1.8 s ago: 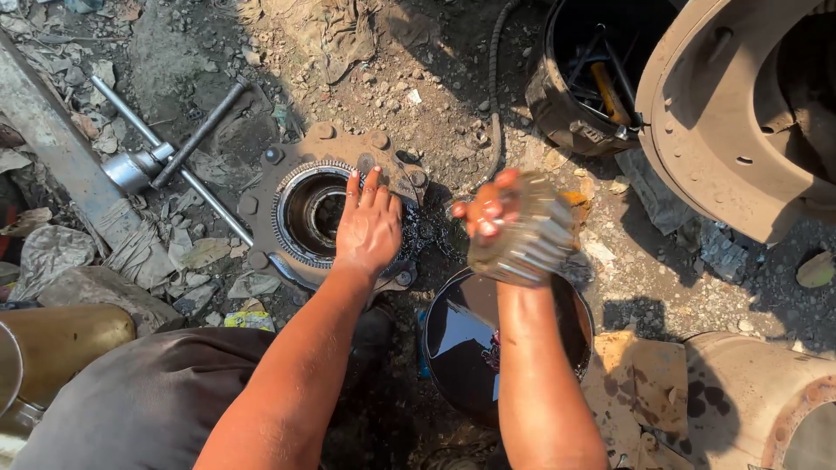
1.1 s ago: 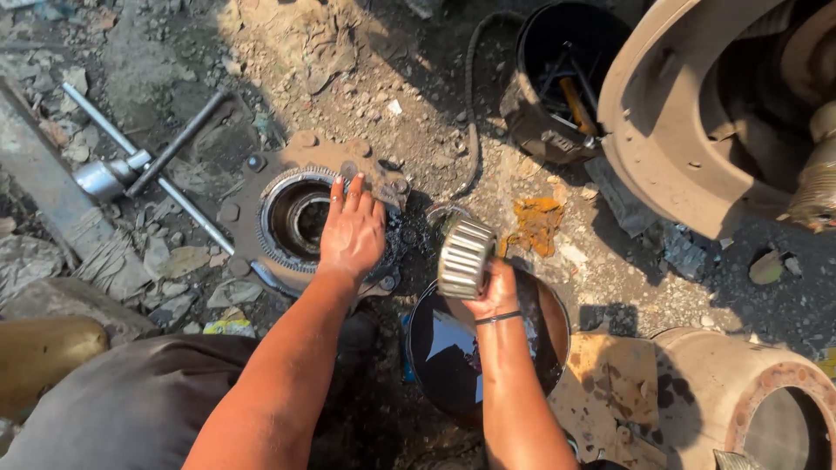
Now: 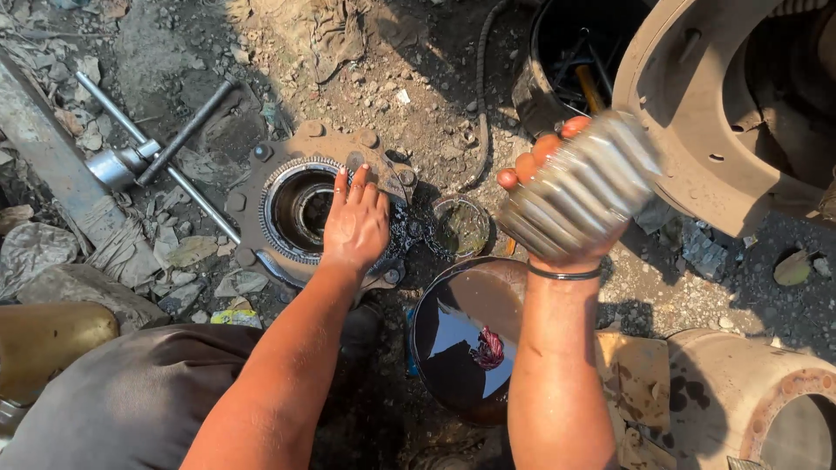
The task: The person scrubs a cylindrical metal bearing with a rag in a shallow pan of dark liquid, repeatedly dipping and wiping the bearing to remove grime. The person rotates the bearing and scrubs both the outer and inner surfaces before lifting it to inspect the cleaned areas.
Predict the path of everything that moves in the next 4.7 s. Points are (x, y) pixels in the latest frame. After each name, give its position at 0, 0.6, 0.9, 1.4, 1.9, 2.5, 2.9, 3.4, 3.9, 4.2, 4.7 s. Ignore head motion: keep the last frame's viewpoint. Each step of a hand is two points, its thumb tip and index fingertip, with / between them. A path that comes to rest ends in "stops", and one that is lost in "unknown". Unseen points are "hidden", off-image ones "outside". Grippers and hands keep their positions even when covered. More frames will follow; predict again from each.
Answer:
tapered metal roller bearing: (581, 185) (478, 241) (463, 269) (630, 214) (520, 178) (452, 248) (476, 239) (663, 234) (484, 196) (537, 232) (509, 282)
right hand: (605, 191)/(573, 155) (496, 243)/(490, 196) (486, 265)/(462, 243) (611, 212)/(598, 164) (526, 193)/(536, 153) (459, 253)/(462, 222) (492, 242)/(484, 218) (628, 233)/(607, 178) (498, 204)/(507, 165) (530, 217)/(517, 195) (528, 294)/(525, 271)

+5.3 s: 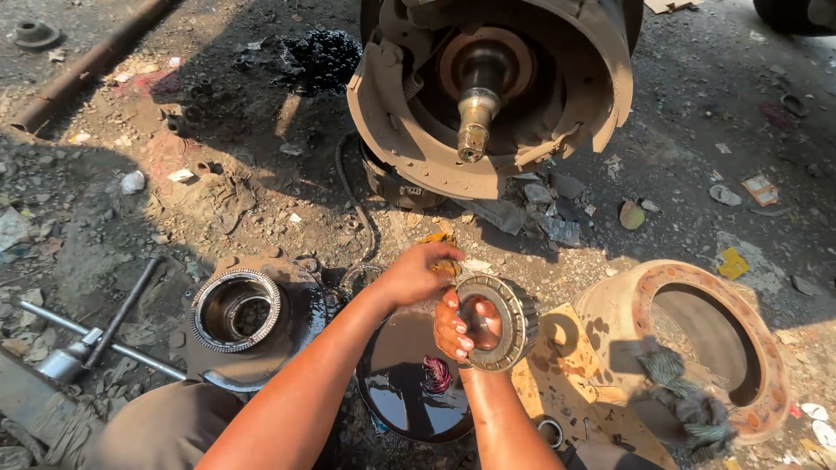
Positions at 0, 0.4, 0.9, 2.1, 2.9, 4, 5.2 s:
tapered metal roller bearing: (492, 321) (467, 309) (400, 324) (387, 320) (391, 333) (394, 335) (393, 320)
small magenta rag: (436, 373) (436, 373) (439, 333) (396, 317) (409, 320) (427, 332) (409, 310)
left hand: (453, 280)/(467, 254) (459, 306)/(474, 271) (404, 324)/(381, 310) (397, 335)/(386, 306) (392, 342)/(382, 313) (393, 336)/(376, 313) (403, 321)/(398, 308)
right hand: (483, 305)/(457, 305) (445, 288)/(434, 294) (438, 355)/(434, 339) (396, 325)/(398, 311) (413, 326)/(415, 326) (430, 340)/(442, 327) (411, 319)/(410, 314)

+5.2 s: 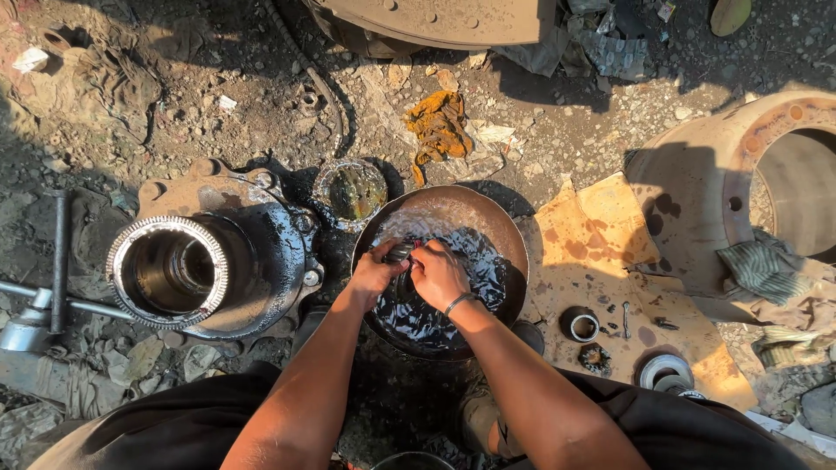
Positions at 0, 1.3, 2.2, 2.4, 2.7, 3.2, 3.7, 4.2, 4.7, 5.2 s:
tapered metal roller bearing: (397, 260) (403, 259) (404, 258) (411, 267) (411, 264) (413, 259) (418, 259) (415, 254) (417, 265) (409, 259)
small magenta rag: (415, 255) hidden hidden (424, 246) (438, 263) (432, 286) (424, 289) (434, 266) (471, 245) (461, 247)
left hand: (409, 264)/(403, 240) (411, 272)/(406, 239) (411, 266)/(402, 235) (412, 264)/(405, 237) (409, 258)/(399, 235) (411, 246)/(395, 232) (410, 241)/(395, 237) (419, 253)/(414, 243) (405, 245)/(401, 240) (411, 259)/(398, 234)
right hand: (418, 266)/(417, 258) (410, 255)/(410, 248) (413, 255)/(403, 245) (430, 244)/(425, 238) (437, 264)/(436, 264) (429, 290)/(431, 291) (420, 289)/(423, 293) (442, 245)/(439, 248) (448, 288)/(447, 257) (452, 279)/(453, 244)

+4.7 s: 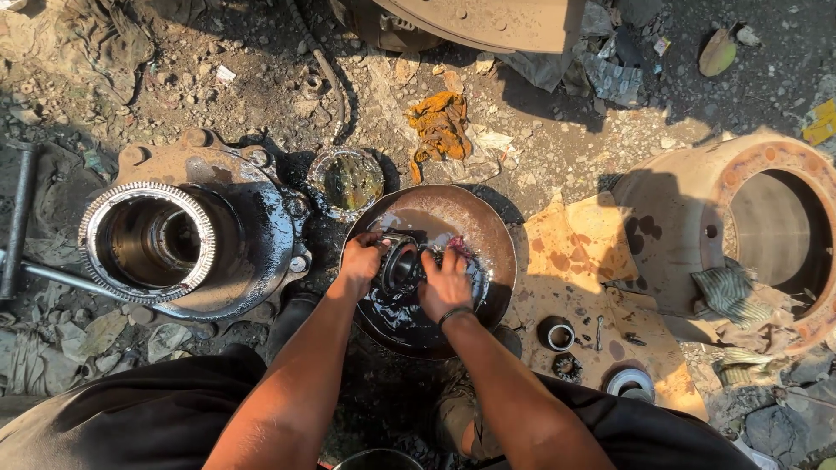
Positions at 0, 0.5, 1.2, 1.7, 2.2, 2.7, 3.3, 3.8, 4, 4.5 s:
tapered metal roller bearing: (398, 262) (392, 256) (393, 247) (395, 245) (387, 255) (401, 258) (393, 253) (395, 259) (407, 265) (404, 266)
small magenta rag: (453, 248) (444, 249) (409, 241) (414, 237) hidden hidden hidden hidden hidden (423, 261)
left hand: (389, 242)/(384, 237) (394, 256)/(381, 230) (396, 268)/(380, 228) (396, 264)/(379, 225) (379, 237)/(371, 224) (391, 240)/(381, 233) (387, 234)/(378, 250) (399, 268)/(371, 239) (395, 289)/(395, 248) (392, 289)/(385, 254)
right hand: (427, 288)/(429, 258) (433, 279)/(437, 245) (419, 250)/(418, 234) (421, 245)/(421, 233) (435, 274)/(436, 242) (427, 278)/(427, 268) (388, 295)/(383, 274) (439, 286)/(440, 251) (424, 299)/(424, 274) (423, 256)/(421, 255)

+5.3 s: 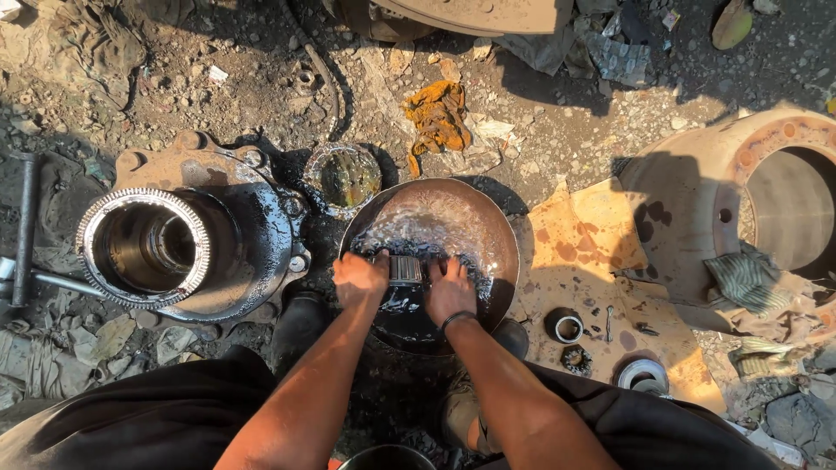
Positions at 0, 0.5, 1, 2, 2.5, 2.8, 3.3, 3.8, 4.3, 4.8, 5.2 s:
tapered metal roller bearing: (405, 270) (391, 272) (411, 288) (446, 334) (453, 340) (433, 347) (429, 323) (411, 314) (424, 326) (418, 316) (423, 312)
small magenta rag: (438, 266) (432, 280) (421, 306) (456, 285) (472, 274) (458, 310) (467, 296) (470, 295) (476, 306) (472, 305) (481, 296)
left hand: (388, 252)/(353, 262) (402, 256)/(384, 253) (402, 248)/(399, 267) (428, 292)/(435, 295) (437, 307)/(439, 295) (435, 295)/(439, 288) (378, 269)/(415, 261) (368, 259)/(410, 263) (400, 275)/(426, 272) (391, 269)/(411, 265) (400, 275)/(407, 270)
right hand: (435, 287)/(435, 260) (436, 293)/(434, 274) (422, 318)/(432, 298) (466, 280)/(453, 269) (474, 273)/(458, 268) (460, 320)/(443, 303) (491, 275)/(461, 274) (464, 292)/(462, 276) (471, 304)/(479, 292) (468, 307)/(474, 290) (478, 299)/(486, 285)

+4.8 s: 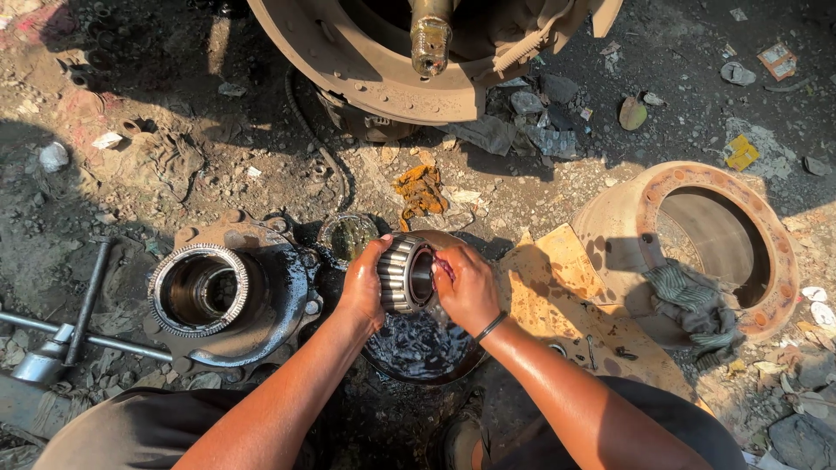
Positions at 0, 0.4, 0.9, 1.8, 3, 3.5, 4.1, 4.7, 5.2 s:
tapered metal roller bearing: (406, 274) (409, 269) (399, 260) (391, 263) (396, 269) (408, 276) (418, 285) (404, 267) (411, 273)
small magenta rag: (441, 266) (445, 256) (437, 297) (425, 303) (423, 282) (435, 281) (451, 269) (438, 257) (441, 254)
left hand: (386, 236)/(400, 244) (391, 237)/(398, 247) (380, 231)/(391, 242) (382, 235)/(386, 247) (390, 241)/(395, 253) (402, 247)/(410, 259) (415, 259)/(417, 276) (388, 241)/(399, 249) (396, 241)/(409, 266)
right hand: (439, 268)/(442, 256) (444, 258)/(447, 248) (428, 266)/(433, 272) (410, 287)/(409, 293) (417, 291)/(420, 269) (424, 274)/(430, 263) (444, 254)/(446, 251) (431, 263)/(437, 238) (438, 250)/(438, 244)

